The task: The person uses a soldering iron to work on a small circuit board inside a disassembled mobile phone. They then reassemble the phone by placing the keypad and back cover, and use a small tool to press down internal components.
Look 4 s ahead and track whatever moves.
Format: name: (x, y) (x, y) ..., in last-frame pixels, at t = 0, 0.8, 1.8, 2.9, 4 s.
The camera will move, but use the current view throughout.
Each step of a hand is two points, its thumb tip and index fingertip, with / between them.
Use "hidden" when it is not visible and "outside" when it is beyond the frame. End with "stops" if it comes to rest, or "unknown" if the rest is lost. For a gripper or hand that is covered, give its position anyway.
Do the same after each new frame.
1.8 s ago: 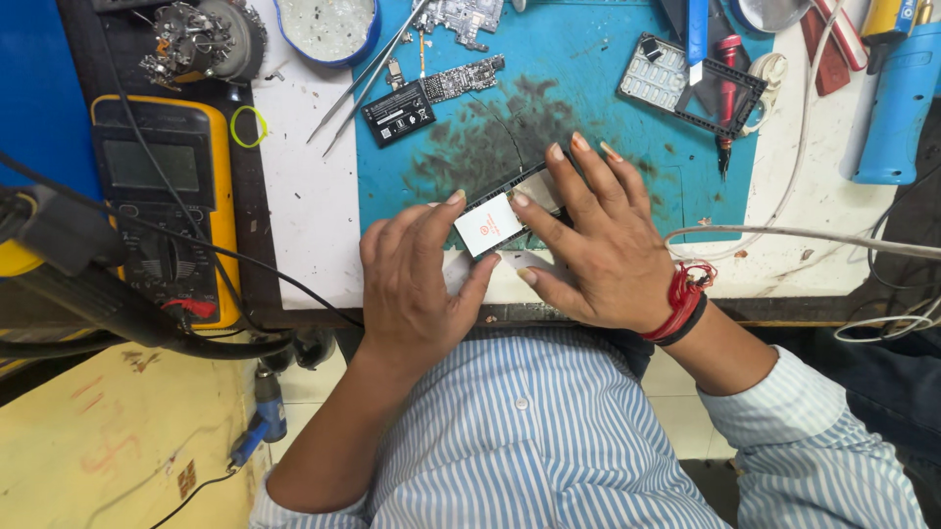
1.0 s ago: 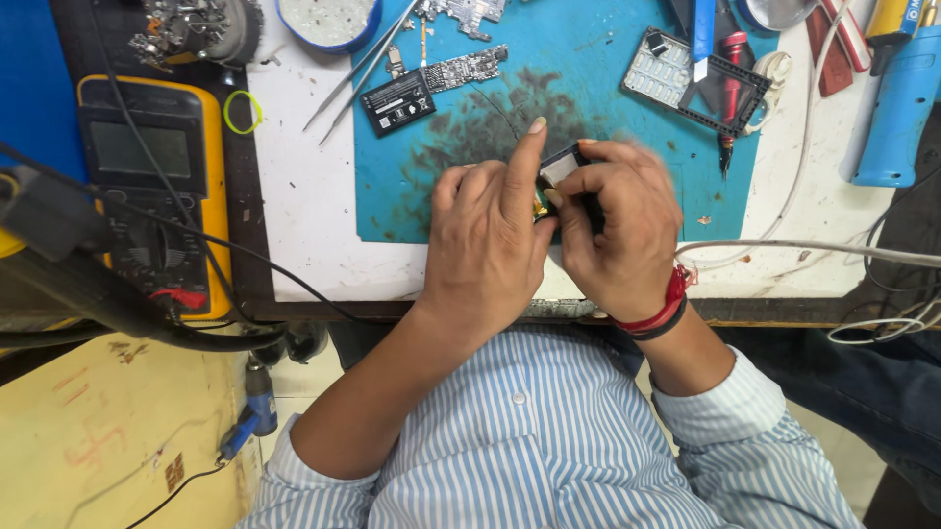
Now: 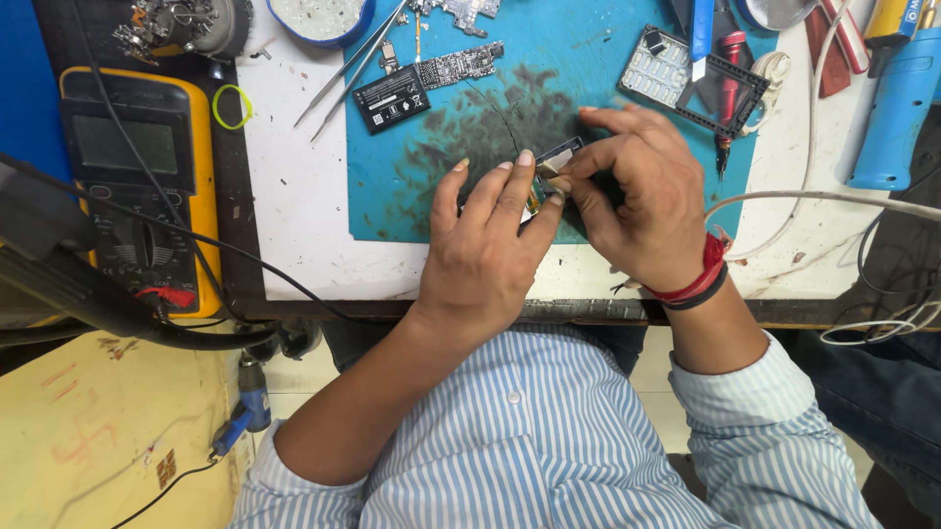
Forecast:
phone body with screen and circuit board: (538, 182) (543, 184) (558, 166) (568, 234) (547, 268)
small greyish adhesive backing film: (556, 166) (570, 162) (591, 160) hidden hidden
left hand: (537, 226)/(553, 191) (545, 226)/(552, 189) (556, 213)/(562, 160) (597, 231)/(582, 167) (536, 236)/(550, 203)
right hand: (569, 175)/(586, 170) (580, 142)/(608, 168) (594, 145)/(626, 151) (623, 210)/(621, 177) (581, 248)/(573, 207)

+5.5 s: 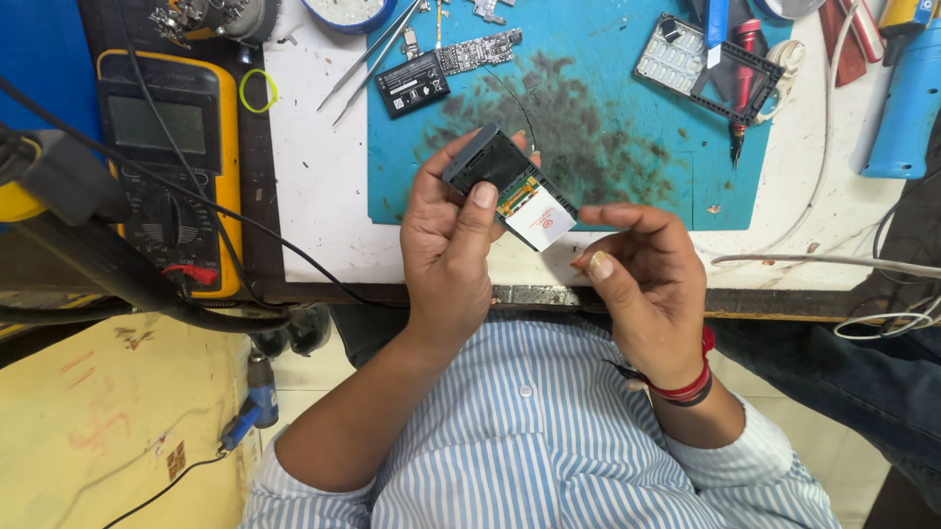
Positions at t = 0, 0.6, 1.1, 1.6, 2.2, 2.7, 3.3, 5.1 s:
phone body with screen and circuit board: (510, 188) (505, 190) (511, 202) (529, 218) (547, 250) (519, 224) (519, 205) (539, 163)
black phone front cover: (706, 69) (706, 69) (706, 69) (706, 69) (706, 69) (706, 69) (706, 69) (548, 242)
rubber keypad, black front and white back: (670, 56) (670, 56) (670, 56) (670, 56) (670, 56) (670, 56) (670, 56) (538, 284)
left hand: (487, 189)/(483, 141) (469, 182)/(474, 132) (486, 200)/(490, 144) (454, 195)/(513, 162) (472, 218)/(535, 184) (508, 221)/(504, 163) (535, 236)/(540, 191) (581, 281)/(603, 210)
right hand: (596, 262)/(606, 217) (538, 264)/(578, 219) (534, 266)/(588, 214) (537, 260)/(615, 187) (563, 159)/(614, 112) (585, 233)/(576, 229) (558, 248)/(542, 239) unknown

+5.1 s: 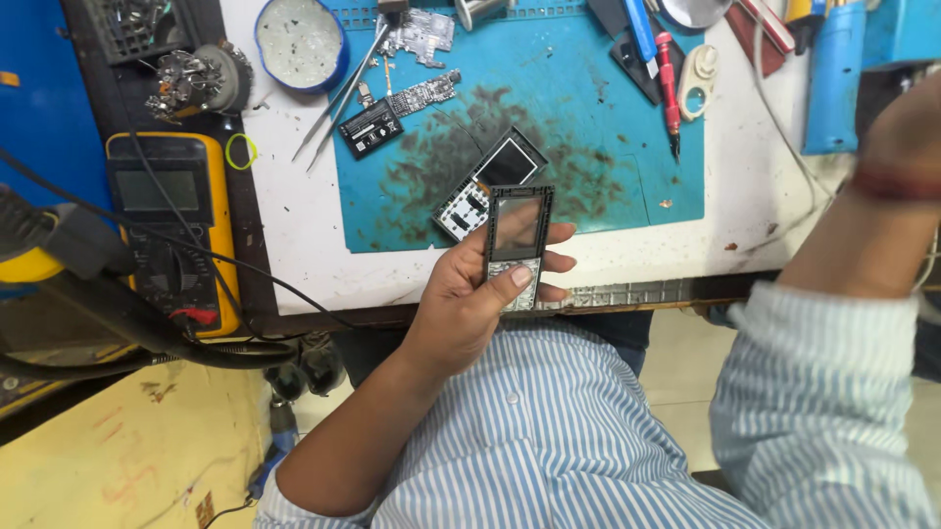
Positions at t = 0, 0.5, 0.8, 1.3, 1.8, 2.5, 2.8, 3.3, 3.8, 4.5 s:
phone body with screen and circuit board: (490, 181) (490, 181) (490, 181) (490, 181) (490, 181) (490, 181) (490, 181) (490, 181) (490, 181) (526, 212)
black phone front cover: (516, 247) (499, 247) (515, 255) (514, 230) (496, 226) (487, 227) (483, 222) (473, 238) (403, 157) (387, 173)
rubber keypad, black front and white back: (512, 287) (500, 284) (513, 292) (511, 267) hidden hidden hidden hidden hidden (370, 196)
grey cleaning cloth: hidden hidden hidden (543, 224) (499, 238) (490, 242) (498, 239) (484, 305) (639, 109) (639, 109)
blue glue gun: (835, 78) (831, 61) (847, 54) stops
left hand: (528, 272)/(542, 207) (513, 266)/(518, 206) (526, 274)/(533, 215) (525, 246)/(525, 186) (502, 260)/(482, 173) (490, 261)/(453, 168) (483, 259)/(437, 168) (479, 266)/(408, 177) (440, 204)/(385, 127) (528, 264)/(462, 189)

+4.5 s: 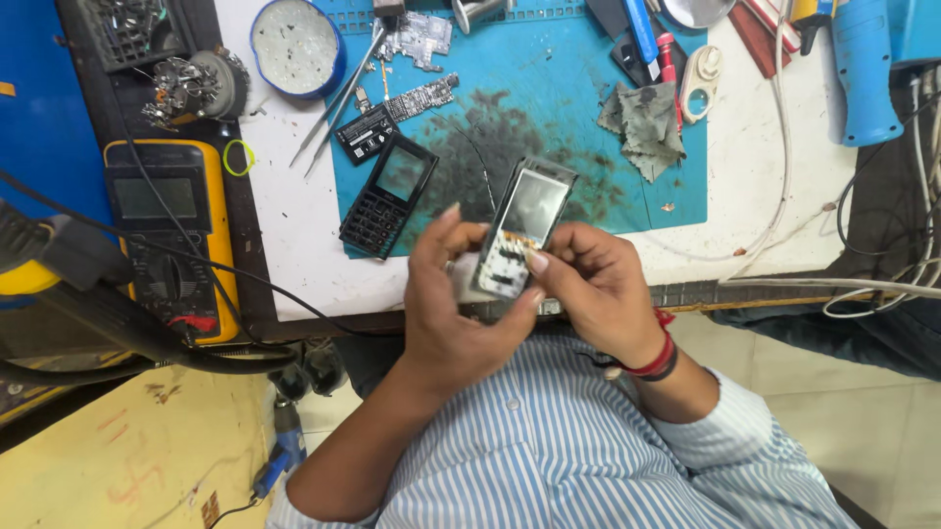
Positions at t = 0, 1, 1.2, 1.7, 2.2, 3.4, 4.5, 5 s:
phone body with screen and circuit board: (523, 229) (490, 278) (487, 273) (491, 274) (496, 272) (351, 269) (308, 278) (272, 297)
black phone front cover: (388, 195) (388, 195) (388, 195) (388, 195) (388, 195) (388, 195) (438, 201) (475, 178)
left hand: (525, 286)/(457, 211) (459, 281)/(505, 233) (457, 282)/(496, 228) (458, 304)/(494, 218) (465, 292)/(505, 222) (241, 267)/(364, 208) (180, 308)/(284, 219) (147, 333)/(242, 242)
right hand: (536, 260)/(532, 263) (513, 260)/(531, 221) (515, 257)/(536, 216) (526, 269)/(544, 218) (527, 269)/(562, 265) (611, 175)/(616, 137) (428, 255)/(464, 185) (460, 216)/(477, 195)

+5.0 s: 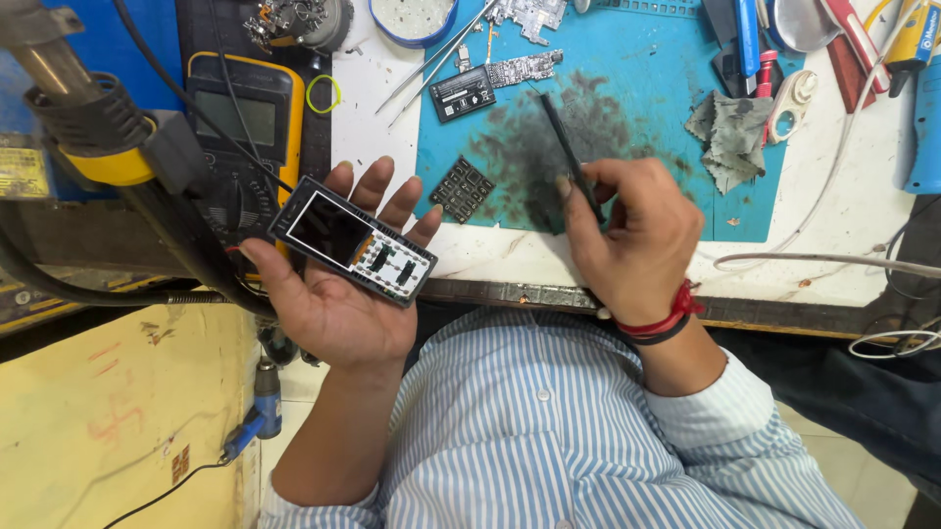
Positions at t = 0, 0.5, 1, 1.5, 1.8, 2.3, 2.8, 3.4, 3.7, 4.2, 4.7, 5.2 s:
phone body with screen and circuit board: (353, 241) (334, 259) (370, 225) (375, 212) (378, 221) (407, 220) (424, 206) (419, 210) (424, 206) (459, 206) (493, 203) (500, 210)
black phone front cover: (570, 159) (553, 165) (553, 165) (553, 165) (553, 165) (553, 165) (560, 156) (556, 167) (559, 164) (597, 154) (513, 219) (500, 219)
rubber keypad, black front and white back: (462, 190) (537, 233) (616, 278) (700, 327) (653, 286) (580, 167) (577, 157) (580, 187) (582, 181) (615, 190) (542, 250) (518, 248)
left hand: (240, 251)/(347, 176) (208, 285)/(320, 194) (244, 232)/(359, 160) (246, 218)/(371, 149) (252, 229)/(375, 158) (288, 215)/(414, 154) (311, 196)/(435, 142) (309, 199)/(432, 145) (318, 195)/(438, 138) (377, 178)/(478, 131) (434, 180)/(509, 132) (465, 186)/(520, 138)
right hand: (559, 192)/(582, 172) (465, 223)/(428, 187) (703, 413)/(696, 408) (690, 329)/(690, 305) (668, 323)/(657, 293) (623, 204)/(608, 178) (582, 184)/(603, 144) (592, 179)/(607, 163) (568, 199)/(602, 150) (593, 183)/(592, 164) (519, 255)/(538, 199) (513, 283)/(525, 211)

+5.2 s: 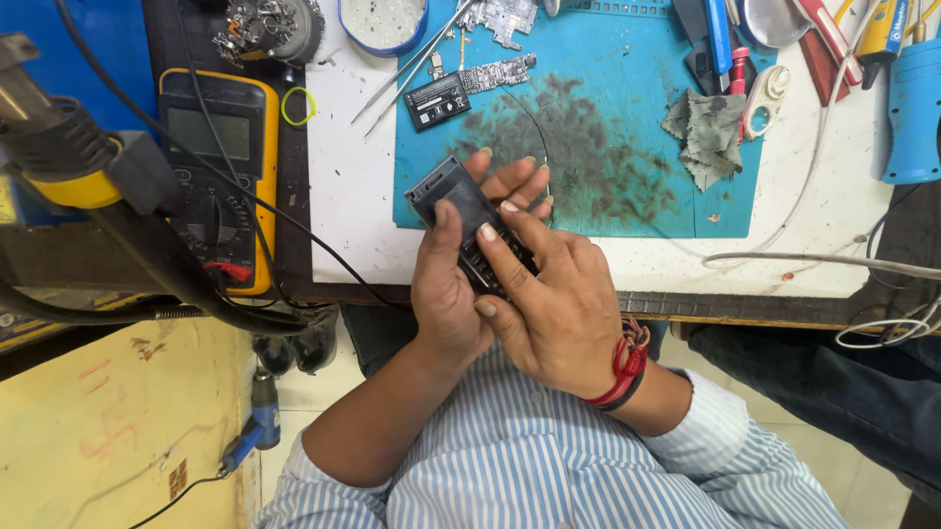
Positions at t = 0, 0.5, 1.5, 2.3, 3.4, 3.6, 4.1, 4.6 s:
phone body with screen and circuit board: (469, 229) (506, 217) (504, 213) stops
black phone front cover: (473, 235) (496, 229) (495, 236) (498, 237) (496, 235) (493, 233) (490, 225) (497, 222)
left hand: (431, 207)/(487, 156) (500, 239)/(480, 152) (479, 237)/(498, 141) (486, 240)/(495, 144) (486, 237)/(487, 144) (484, 235)/(486, 143) (487, 228)/(487, 143) (505, 223)/(505, 150)
right hand: (485, 302)/(494, 230) (537, 265)/(548, 219) (536, 289)/(555, 242) (539, 283)/(559, 244) (543, 269)/(557, 234) (537, 274)/(553, 237) (534, 268)/(541, 228) (519, 259)/(538, 207)

